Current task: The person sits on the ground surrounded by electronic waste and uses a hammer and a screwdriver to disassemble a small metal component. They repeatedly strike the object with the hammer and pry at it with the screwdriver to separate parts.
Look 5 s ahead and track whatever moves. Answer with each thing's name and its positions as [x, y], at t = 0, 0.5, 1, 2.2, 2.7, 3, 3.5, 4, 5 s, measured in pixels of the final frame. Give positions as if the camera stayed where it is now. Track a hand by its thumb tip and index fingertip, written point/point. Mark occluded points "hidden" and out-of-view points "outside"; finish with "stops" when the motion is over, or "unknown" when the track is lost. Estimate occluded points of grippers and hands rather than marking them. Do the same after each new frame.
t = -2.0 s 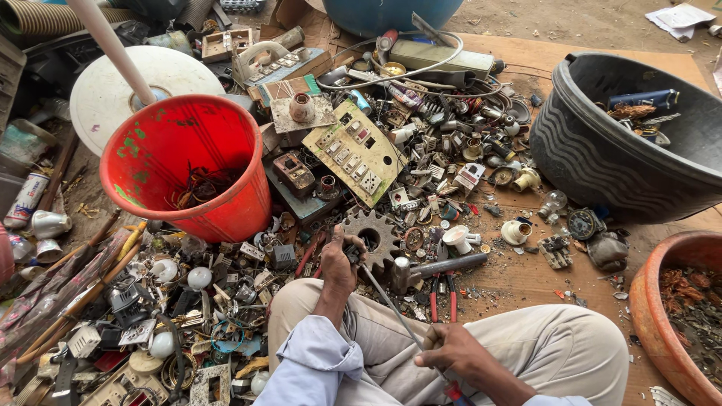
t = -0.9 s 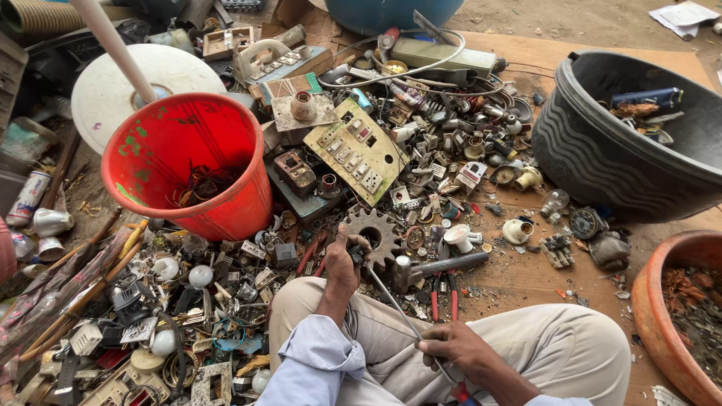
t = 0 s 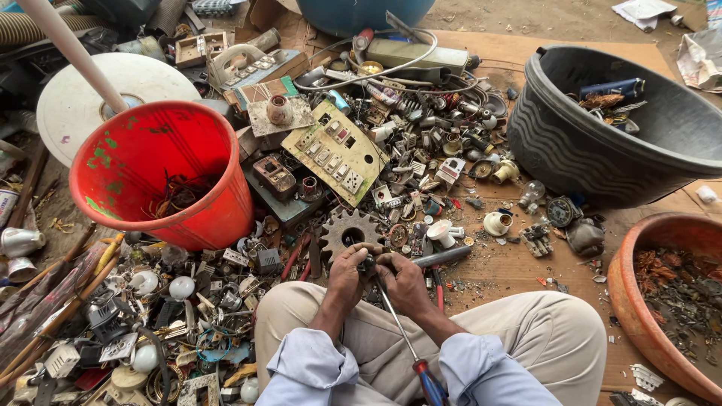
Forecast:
long screwdriver with red and blue handle: [411, 347] [411, 347] [411, 347] [409, 351] [407, 346] [402, 342] stops
small dark metal component: [368, 265] [369, 267] [370, 269] [338, 263] [328, 253] [326, 256] [327, 256] [326, 258] [317, 256]
left hand: [363, 248]/[371, 246] [363, 249]/[371, 247] [365, 251]/[374, 249] [306, 237]/[345, 245] [316, 229]/[329, 238] [320, 230]/[327, 239] [320, 232]/[326, 237] [321, 231]/[330, 242] [297, 232]/[317, 238]
right hand: [378, 264]/[378, 262] [382, 269]/[381, 259] [383, 272]/[382, 261] [417, 378]/[421, 358] [446, 386]/[445, 365] [441, 390]/[438, 364] [441, 391]/[438, 367] [439, 391]/[439, 367] [432, 397]/[430, 362]

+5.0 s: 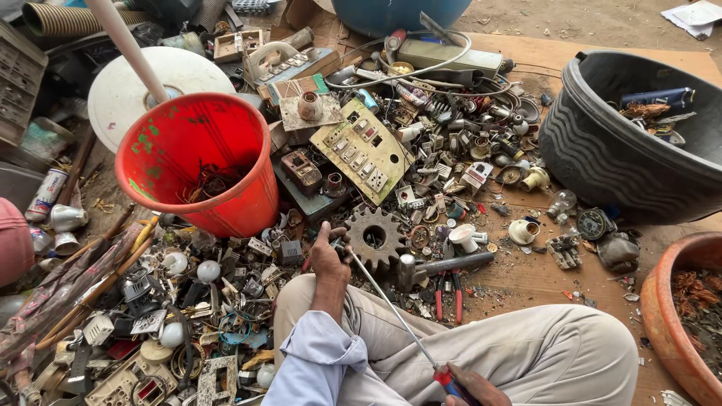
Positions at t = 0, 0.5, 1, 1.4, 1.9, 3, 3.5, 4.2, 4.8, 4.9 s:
long screwdriver with red and blue handle: [415, 339] [414, 337] [414, 337] [413, 335] [432, 341] [427, 345] [439, 339] [434, 345] [443, 338] [441, 341]
small dark metal component: [341, 248] [341, 246] [341, 247] [341, 245] [354, 250] [356, 252] [360, 253] stops
left hand: [323, 223]/[342, 231] [327, 222]/[345, 232] [330, 222]/[347, 233] [334, 222]/[347, 230] [355, 225]/[364, 243] [357, 230]/[364, 245] [362, 246]/[376, 246] stops
right hand: [448, 399]/[448, 364] [447, 396]/[450, 364] [447, 395]/[451, 364] [445, 397]/[449, 362] [477, 387]/[468, 365] [456, 398]/[462, 369] [474, 386]/[461, 380] [469, 393]/[462, 387] [469, 387]/[475, 354] [473, 386]/[478, 350]

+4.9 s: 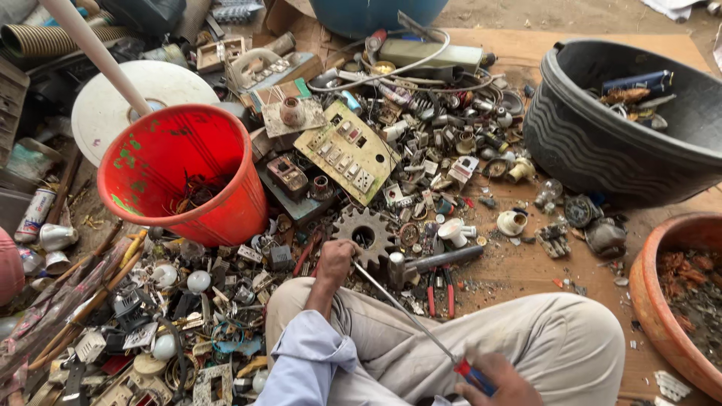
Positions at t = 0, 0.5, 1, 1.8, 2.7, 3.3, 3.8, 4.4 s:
long screwdriver with red and blue handle: [432, 337] [427, 343] [435, 325] [431, 335] [424, 339] [425, 341] [421, 343] [419, 347]
left hand: [350, 244]/[360, 250] [353, 248]/[364, 251] [347, 245]/[359, 250] [352, 247]/[362, 251] [356, 248]/[367, 252] [359, 249]/[370, 255] [361, 253]/[373, 258] [366, 255]/[376, 260]
right hand: [466, 380]/[470, 343] outside/[461, 376] [470, 373]/[478, 341] [427, 354]/[435, 342] [419, 344]/[420, 344] [415, 340]/[424, 338] [407, 349]/[413, 335] [407, 340]/[410, 343]

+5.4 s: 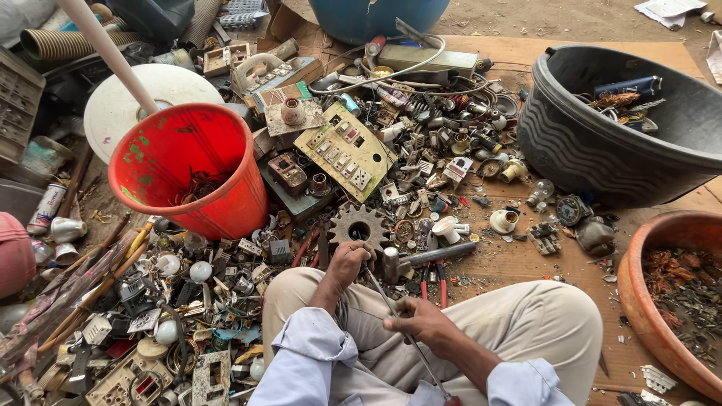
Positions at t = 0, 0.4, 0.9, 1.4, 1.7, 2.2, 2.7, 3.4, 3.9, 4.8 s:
long screwdriver with red and blue handle: [415, 344] [417, 351] [421, 352] [430, 348] [424, 348] [422, 341] stops
small dark metal component: [364, 261] [370, 261] [372, 264] [360, 258] [353, 257] [362, 253] [376, 242] [389, 246] [387, 243] [383, 243]
left hand: [366, 253]/[374, 258] [370, 254]/[378, 257] [373, 256]/[382, 261] [359, 239]/[366, 246] [344, 229]/[362, 242] [346, 227]/[369, 240] [368, 236]/[380, 237] [376, 242]/[380, 239] stops
right hand: [387, 321]/[395, 323] [391, 327]/[396, 323] [387, 323]/[398, 322] [405, 308]/[410, 302] [400, 294]/[402, 275] [365, 261]/[375, 240] [380, 245]/[381, 228] [400, 244]/[393, 240] [397, 244]/[393, 239] [391, 247]/[388, 239]

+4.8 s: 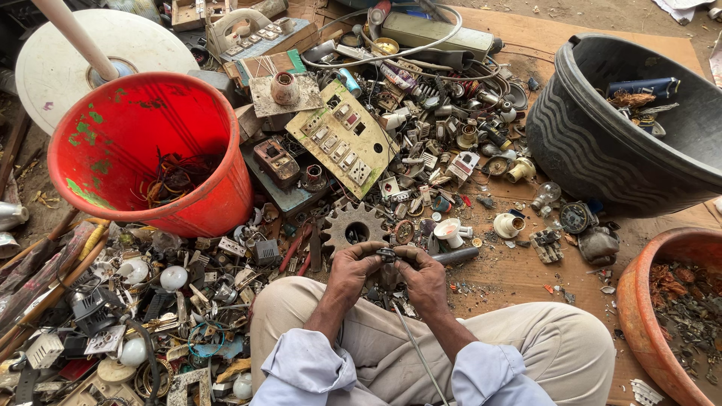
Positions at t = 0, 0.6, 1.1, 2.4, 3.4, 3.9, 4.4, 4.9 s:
small dark metal component: [386, 256] [386, 258] [386, 258] [330, 245] [327, 240] stops
metal hammer: [444, 259] [444, 259] [444, 259] [416, 272] [365, 254] [367, 252] [365, 247] [381, 258]
left hand: [379, 257]/[385, 246] [378, 262]/[381, 250] [380, 260]/[381, 251] [336, 258]/[317, 237] [329, 252]/[321, 229] [326, 248]/[318, 227] [332, 248]/[322, 228] [330, 242]/[317, 227]
right hand: [396, 262]/[392, 251] [397, 263]/[394, 255] [396, 262]/[393, 255] [424, 270]/[421, 267] [359, 263]/[369, 246] [359, 260]/[368, 247] [357, 255]/[365, 241] [369, 259]/[373, 260]

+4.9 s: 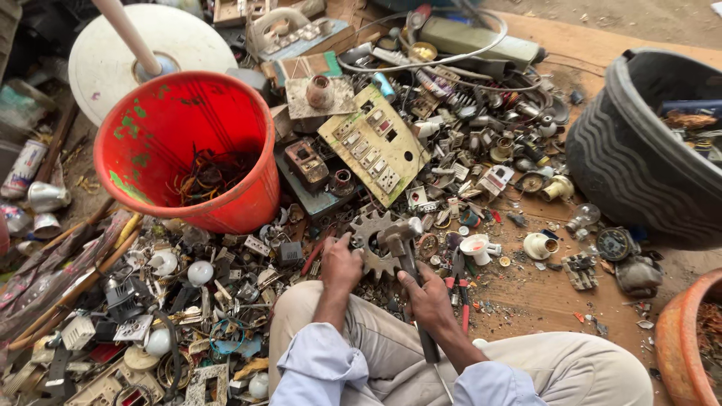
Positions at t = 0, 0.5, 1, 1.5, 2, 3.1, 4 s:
metal hammer: [411, 273] [404, 277] [399, 274] [395, 272] [392, 270] [450, 311] [455, 312]
left hand: [358, 251]/[347, 235] [352, 239]/[352, 236] [358, 245]/[353, 234] [358, 249]/[349, 243] [354, 248]/[348, 243] [349, 254]/[357, 232] [322, 246]/[319, 241]
right hand: [399, 274]/[402, 274] [392, 280]/[394, 280] [389, 279]/[393, 275] [386, 278]/[392, 269] [385, 278]/[393, 266] [437, 306]/[438, 310] [445, 296]/[445, 301]

